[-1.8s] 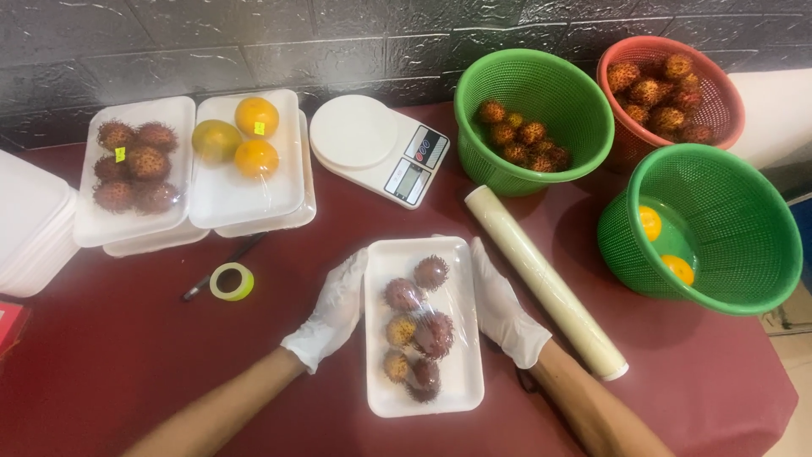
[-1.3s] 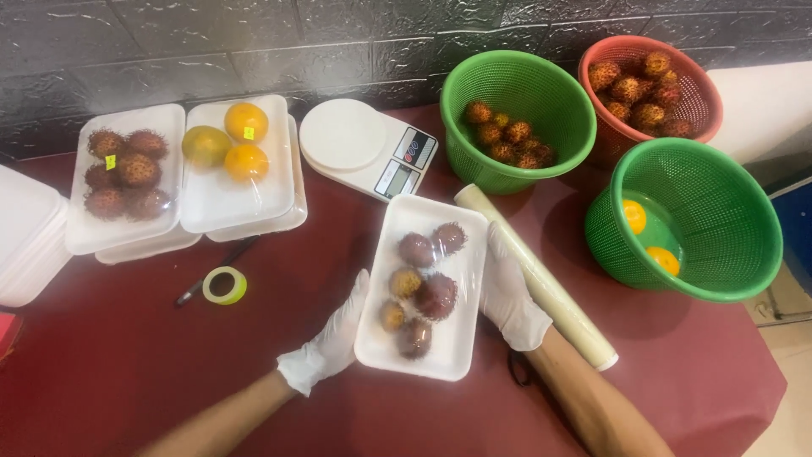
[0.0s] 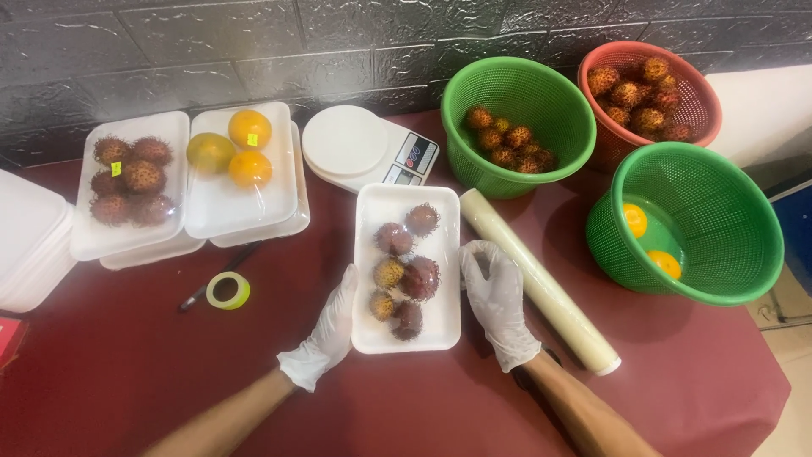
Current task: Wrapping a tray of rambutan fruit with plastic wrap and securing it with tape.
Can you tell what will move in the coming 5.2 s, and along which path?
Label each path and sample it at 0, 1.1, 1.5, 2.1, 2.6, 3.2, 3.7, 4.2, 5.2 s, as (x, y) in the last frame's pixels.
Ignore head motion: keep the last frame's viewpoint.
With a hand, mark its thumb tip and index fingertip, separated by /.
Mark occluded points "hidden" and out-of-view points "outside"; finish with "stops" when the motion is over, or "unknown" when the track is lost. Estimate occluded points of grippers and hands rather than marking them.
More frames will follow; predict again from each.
left hand: (347, 267)/(373, 265) (357, 271)/(379, 263) (357, 272)/(381, 266) (361, 274)/(380, 266) (362, 273)/(382, 264) (368, 276)/(387, 263) (352, 274)/(374, 269) (345, 277)/(365, 276) (354, 260)/(391, 267)
right hand: (463, 249)/(460, 256) (465, 253)/(463, 258) (458, 253)/(460, 257) (473, 248)/(468, 257) (460, 251)/(466, 250) (470, 245)/(462, 256) (462, 243)/(458, 251) (457, 251)/(462, 257) (494, 248)/(463, 233)

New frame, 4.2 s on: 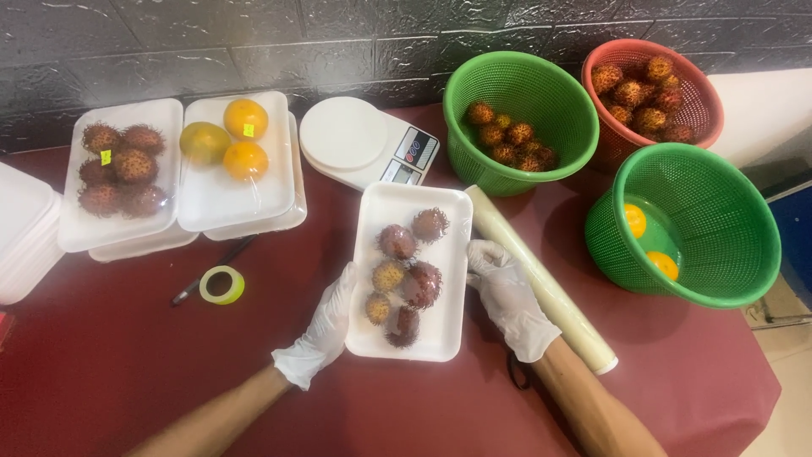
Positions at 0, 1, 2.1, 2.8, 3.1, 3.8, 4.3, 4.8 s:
plastic-wrapped white tray of rambutans: (409, 272) (408, 274) (390, 262) (358, 306) (353, 288) (385, 309) (384, 347) (390, 355)
left hand: (343, 271)/(363, 270) (354, 254)/(392, 262) (321, 252)/(362, 238) (260, 309)/(296, 298) (256, 317)/(285, 305) (324, 384)/(338, 331) (294, 339)/(349, 335) (309, 348)/(360, 339)
right hand: (458, 247)/(463, 253) (496, 245)/(464, 229) (476, 249)/(420, 250) (450, 266)/(417, 278) (439, 275)/(403, 259) (488, 249)/(420, 239) (460, 269)/(416, 251) (452, 252)/(414, 265)

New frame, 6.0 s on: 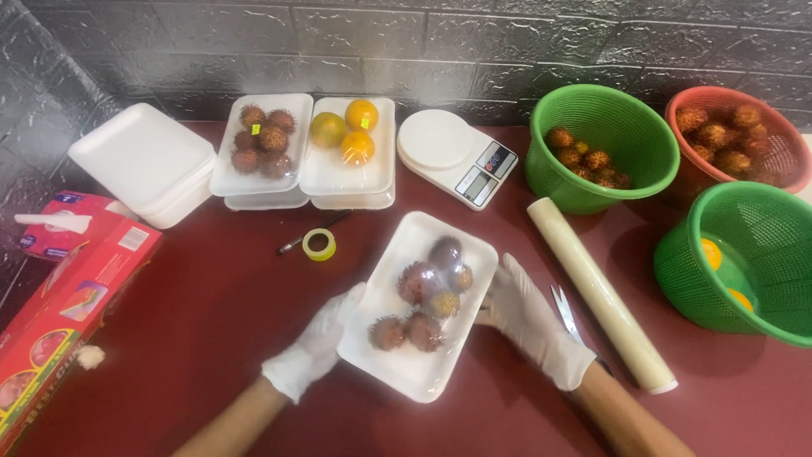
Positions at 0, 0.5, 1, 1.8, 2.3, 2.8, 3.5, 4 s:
plastic-wrapped white tray of rambutans: (417, 306) (418, 300) (420, 300) (441, 252) stops
left hand: (363, 288)/(389, 294) (393, 252)/(408, 250) (352, 312)/(359, 330) (335, 261)/(314, 226) (330, 259)/(322, 229) stops
right hand: (505, 256)/(453, 259) (501, 312)/(501, 322) (488, 348)/(492, 272) (490, 305)/(511, 250) (491, 292)/(513, 248) (492, 288)/(515, 243) (491, 287)/(516, 238) (501, 273)/(526, 230)

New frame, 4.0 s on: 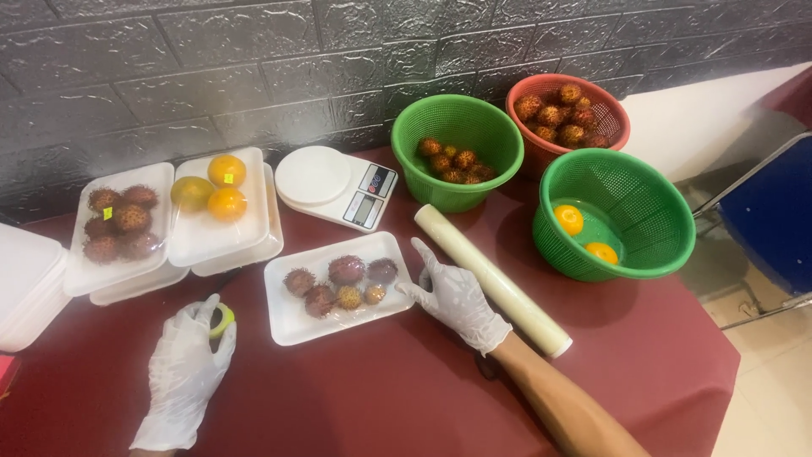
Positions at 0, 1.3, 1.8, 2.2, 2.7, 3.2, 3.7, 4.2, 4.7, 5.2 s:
roll of yellow label tape: (218, 320) (241, 322) (245, 314) (340, 331) (377, 313) (366, 311) (379, 307) (380, 307) (369, 297) (380, 297)
left hand: (230, 329)/(214, 298) (260, 330)/(237, 301) (265, 326)/(242, 295) (323, 342)/(354, 307) (364, 316)/(386, 290) (389, 330)/(369, 294) (377, 317)/(373, 298) (379, 322)/(378, 300) (377, 321)/(368, 302) (386, 327)/(382, 308)
right hand: (401, 289)/(416, 241) (401, 279)/(412, 234) (400, 282)/(410, 237) (372, 343)/(371, 305) (397, 318)/(393, 296) (384, 332)/(386, 299) (395, 309)/(391, 292) (395, 308)/(390, 290) (390, 326)/(392, 279) (385, 319)/(387, 279)

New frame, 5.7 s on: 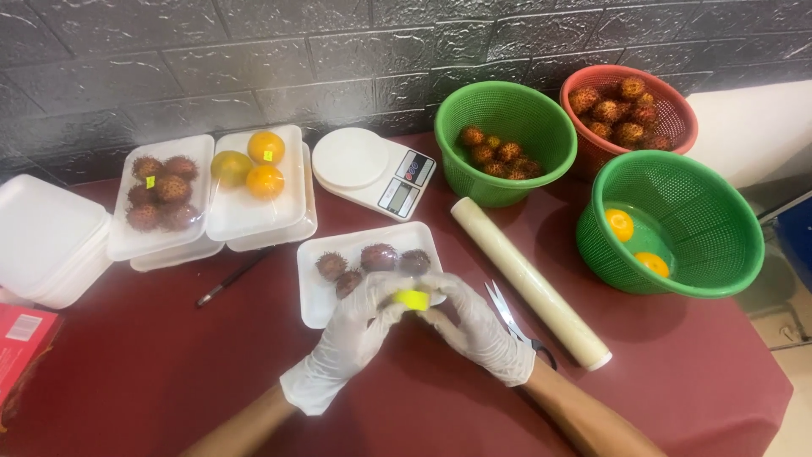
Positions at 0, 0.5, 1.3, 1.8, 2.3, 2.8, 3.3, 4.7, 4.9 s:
left hand: (403, 306)/(413, 284) (406, 310)/(405, 296) (417, 313)/(416, 306) (418, 314)/(415, 306) (415, 313)/(415, 304) (416, 315)/(415, 307) (413, 314)/(413, 305) (401, 294)/(401, 299) (398, 300)/(404, 302)
right hand: (423, 311)/(423, 277) (423, 308)/(420, 306) (420, 304)/(404, 297) (419, 306)/(410, 308) (422, 308)/(406, 301) (421, 310)/(404, 299) (426, 315)/(408, 303) (414, 310)/(416, 304) (411, 312)/(416, 306)

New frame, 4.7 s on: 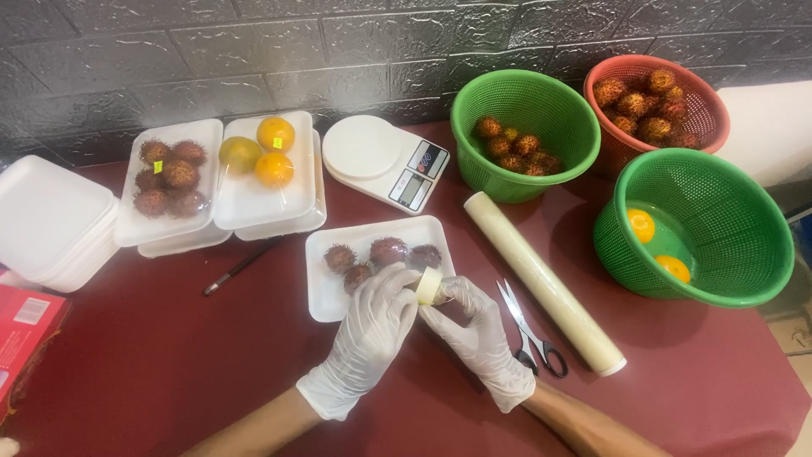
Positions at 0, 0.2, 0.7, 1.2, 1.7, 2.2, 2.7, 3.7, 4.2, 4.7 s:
roll of yellow label tape: (429, 286) (427, 289) (432, 282) (430, 283) (435, 274) (470, 253) stops
small yellow label sticker: hidden hidden hidden (426, 295) (410, 282) (375, 248) (389, 258) (386, 258) (358, 234) (199, 179)
left hand: (410, 294)/(410, 298) (407, 299)/(413, 301) (420, 301)/(414, 278) (416, 294)/(415, 291) (400, 282)/(400, 291) (372, 250)/(374, 238) (385, 259)/(385, 242) (388, 263)/(388, 260) (352, 235)/(345, 222) (189, 182)/(187, 151)
right hand: (422, 310)/(426, 304) (420, 311)/(425, 305) (427, 304)/(430, 297) (424, 303)/(429, 302) (432, 294)/(443, 292) (470, 271)/(475, 259) (471, 260)/(468, 247) (466, 263)/(464, 245) (507, 244)/(505, 234) (396, 299)/(400, 295)

